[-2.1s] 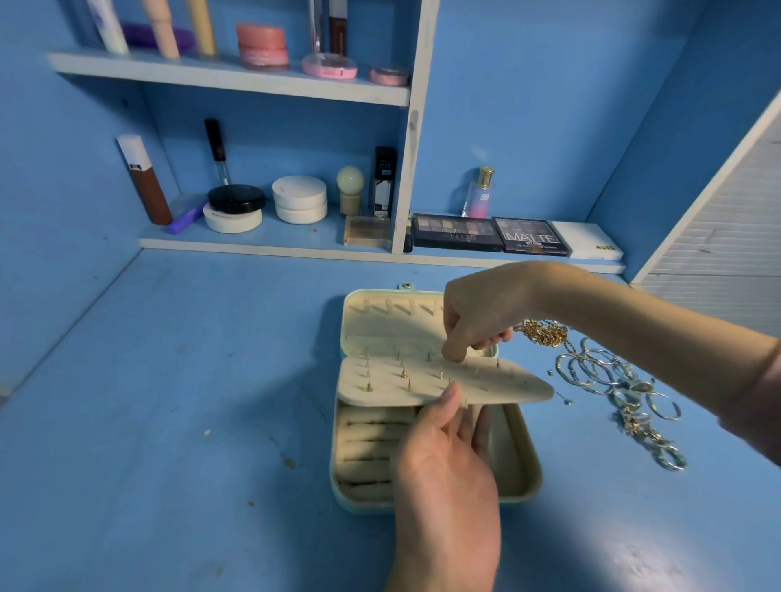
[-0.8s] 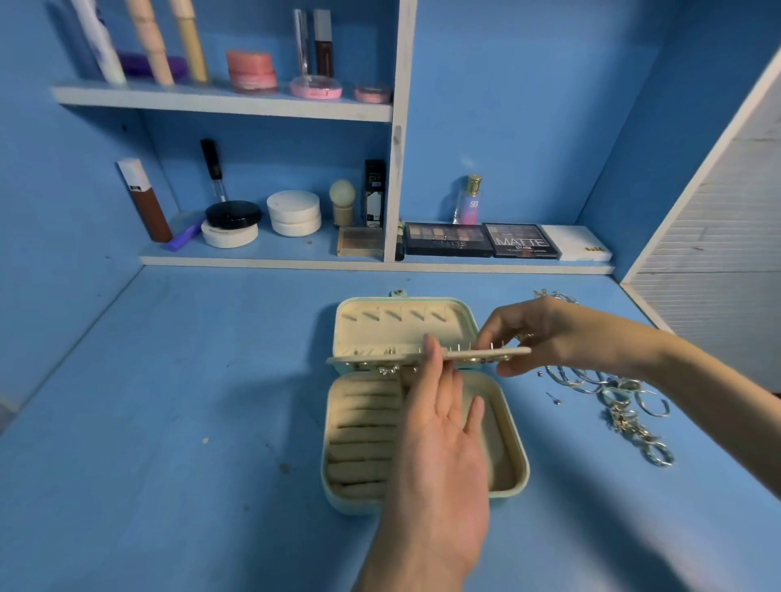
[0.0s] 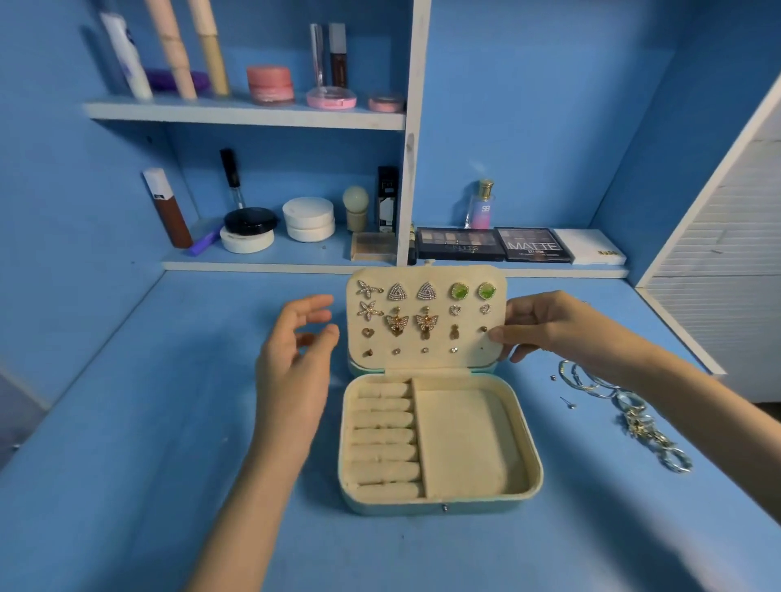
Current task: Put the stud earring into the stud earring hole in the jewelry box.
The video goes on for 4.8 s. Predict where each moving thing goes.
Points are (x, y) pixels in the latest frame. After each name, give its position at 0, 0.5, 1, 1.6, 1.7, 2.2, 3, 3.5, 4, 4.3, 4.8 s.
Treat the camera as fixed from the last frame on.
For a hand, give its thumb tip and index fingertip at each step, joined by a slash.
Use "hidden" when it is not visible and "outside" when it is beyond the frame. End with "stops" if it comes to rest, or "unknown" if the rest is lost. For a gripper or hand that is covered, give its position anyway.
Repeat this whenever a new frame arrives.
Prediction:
small stud earring: (570, 404) (570, 404) (533, 383) (488, 358) (485, 357) (480, 352) stops
tiny earring back: (553, 377) hidden hidden hidden hidden hidden hidden (549, 377) (470, 288) (466, 289) (459, 293)
left hand: (329, 324)/(340, 300) (353, 332)/(362, 310) (352, 333)/(358, 310) (352, 334)/(359, 310) (352, 334)/(358, 309) (357, 332)/(358, 305) stops
right hand: (492, 338)/(484, 337) (539, 365)/(536, 363) (571, 410)/(574, 408) (494, 359)/(492, 359) (490, 358)/(490, 358) (482, 350)/(486, 349) (552, 369)/(544, 368) (553, 375)/(545, 378) (478, 284)/(473, 288) (466, 377)/(469, 382) (470, 396)/(472, 403)

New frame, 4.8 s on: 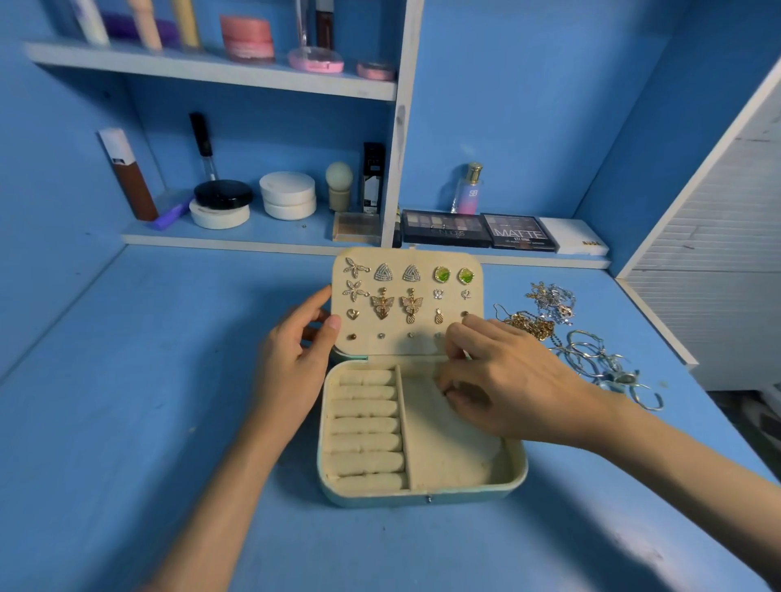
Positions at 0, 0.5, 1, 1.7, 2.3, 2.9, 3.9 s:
cream earring holder panel: (408, 302) (409, 302) (411, 300) (415, 306) (421, 378) (422, 389) (422, 388)
tiny earring back: (450, 276) (443, 279) hidden hidden hidden (476, 347) (474, 349)
left hand: (332, 316)/(337, 282) (335, 317)/(337, 282) (413, 346)/(423, 309) (476, 363)/(483, 346) (487, 353)/(468, 338) (535, 416)/(495, 357) (509, 399)/(490, 350)
right hand: (455, 383)/(457, 390) (442, 267)/(445, 271) (444, 257)/(442, 259) (462, 278)/(464, 280) (507, 289)/(505, 294) (476, 349)/(475, 353) (476, 344)/(477, 351)

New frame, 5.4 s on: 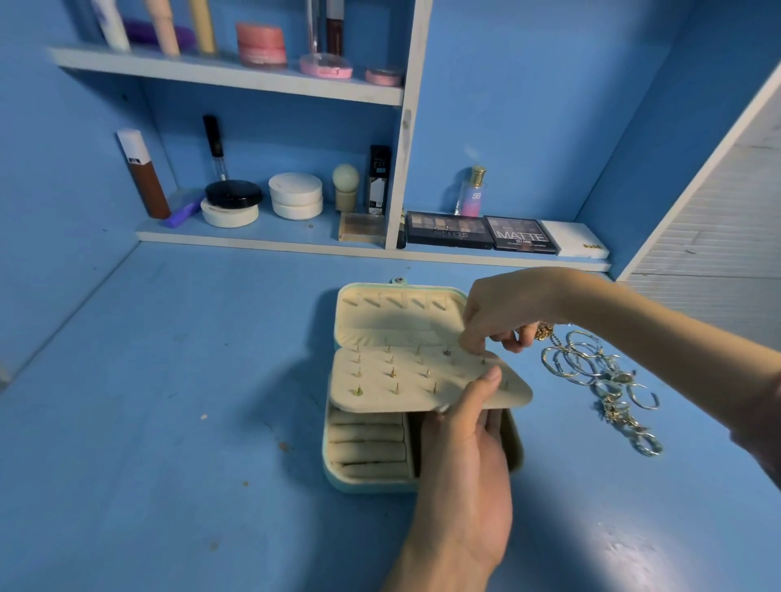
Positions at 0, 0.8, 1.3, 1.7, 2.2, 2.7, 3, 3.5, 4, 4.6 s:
left hand: (515, 375)/(482, 334) (512, 372)/(492, 339) (451, 379)/(427, 375) (350, 364)/(383, 345) (350, 369)/(379, 342) (349, 371)/(377, 338) (349, 376)/(381, 338) (348, 374)/(379, 338) (353, 376)/(382, 338) (359, 374)/(384, 339)
right hand: (472, 348)/(489, 343) (491, 357)/(531, 377) (490, 354)/(515, 376) (490, 361)/(532, 386) (417, 318)/(415, 315) (389, 345)/(381, 350) (390, 347)/(384, 353) (376, 351)/(395, 355) (386, 322)/(380, 327) (356, 347)/(347, 351)

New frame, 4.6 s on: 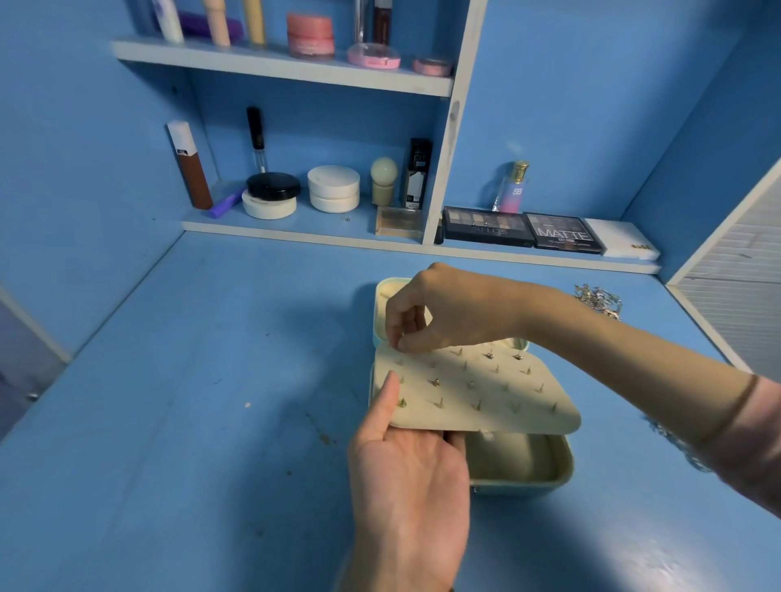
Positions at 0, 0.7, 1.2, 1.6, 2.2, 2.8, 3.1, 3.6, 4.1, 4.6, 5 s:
cream earring holder panel: (470, 388) (463, 389) (464, 389) (469, 390) (492, 374) (487, 351) (481, 317) (479, 289) (472, 292) (467, 298) (467, 302)
left hand: (406, 370)/(430, 336) (403, 370)/(431, 336) (401, 369)/(430, 334) (400, 368)/(430, 335) (395, 353)/(429, 328) (366, 349)/(419, 337) (382, 353)/(423, 341) (381, 285)/(392, 261) (393, 302)/(389, 265) (384, 308)/(385, 278) (383, 315)/(375, 277)
right hand: (398, 342)/(390, 346) (402, 343)/(395, 346) (390, 344)/(400, 347) (422, 319)/(412, 315) (557, 374)/(538, 353) (558, 360)/(540, 348) (559, 338)/(545, 337) (531, 310)/(530, 318) (521, 317)/(516, 317) (520, 319)/(518, 318) (518, 321)/(521, 326)

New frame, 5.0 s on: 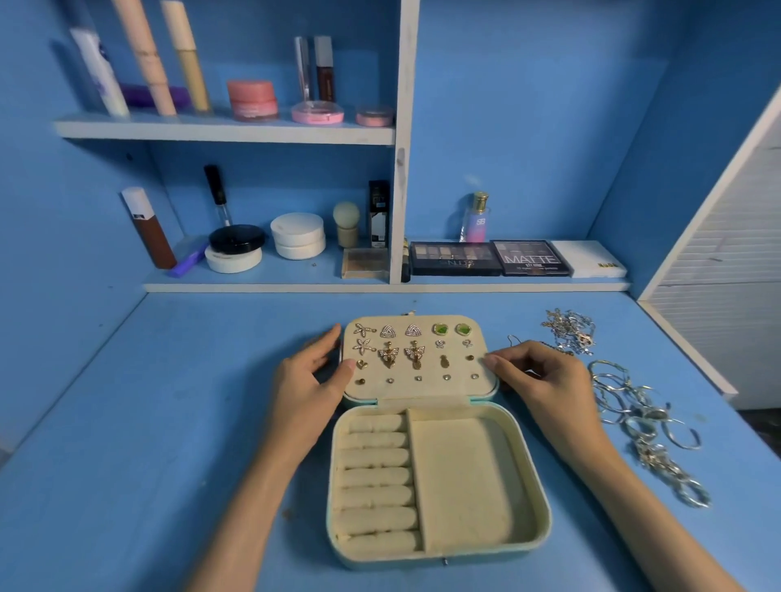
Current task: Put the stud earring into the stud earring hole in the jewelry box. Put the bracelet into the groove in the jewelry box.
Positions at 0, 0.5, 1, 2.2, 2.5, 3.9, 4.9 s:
thin hoop bracelet: hidden hidden (585, 395) (475, 396) (439, 426) (440, 442) (444, 440)
thin hoop bracelet: hidden hidden hidden (560, 434) (560, 434) (464, 435) (451, 440)
left hand: (351, 364)/(340, 324) (356, 356)/(333, 300) (363, 354)/(332, 299) (456, 376)/(464, 342) (446, 402)/(452, 391) (453, 366)/(467, 351) (477, 454)/(464, 396)
right hand: (487, 359)/(490, 363) (503, 350)/(497, 348) (582, 418)/(571, 346) (484, 378)/(470, 382) (505, 390)/(487, 384) (473, 411)/(465, 412) (538, 374)/(525, 358)

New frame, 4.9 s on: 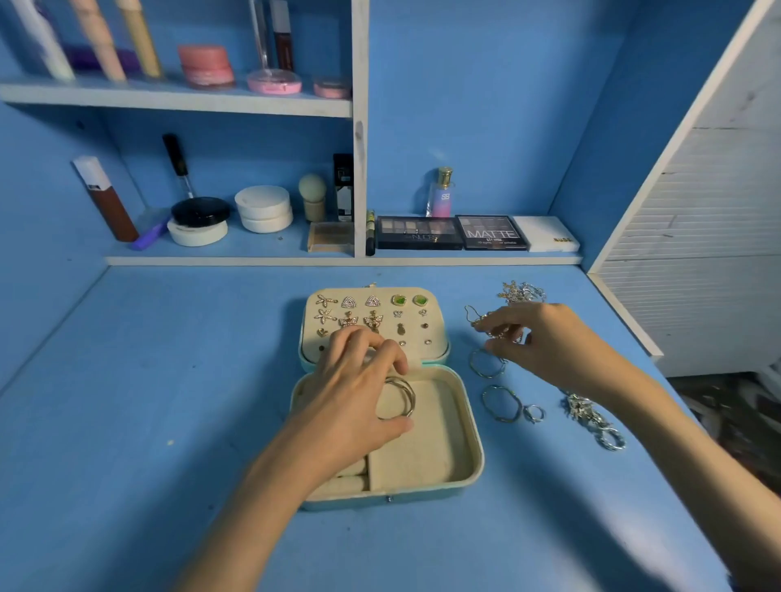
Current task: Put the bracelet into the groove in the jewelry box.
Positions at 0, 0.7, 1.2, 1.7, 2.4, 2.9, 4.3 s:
thick metal hoop bracelet: (500, 403) (500, 403) (503, 417) (399, 409) (398, 456) stops
gold hoop bracelet: (487, 363) (491, 349) (498, 337) (496, 343) (397, 443) (394, 448) (403, 454)
left hand: (424, 410)/(414, 359) (482, 348)/(481, 340) (490, 371)/(490, 363) (413, 377)/(413, 385) (394, 364)/(400, 361) (392, 365)/(399, 363) (547, 355)/(556, 345)
right hand: (485, 339)/(475, 326) (499, 331)/(500, 337) (511, 327)/(514, 330) (506, 328)/(508, 336) (406, 419)/(412, 416) (389, 440)/(377, 434) (595, 385)/(569, 357)

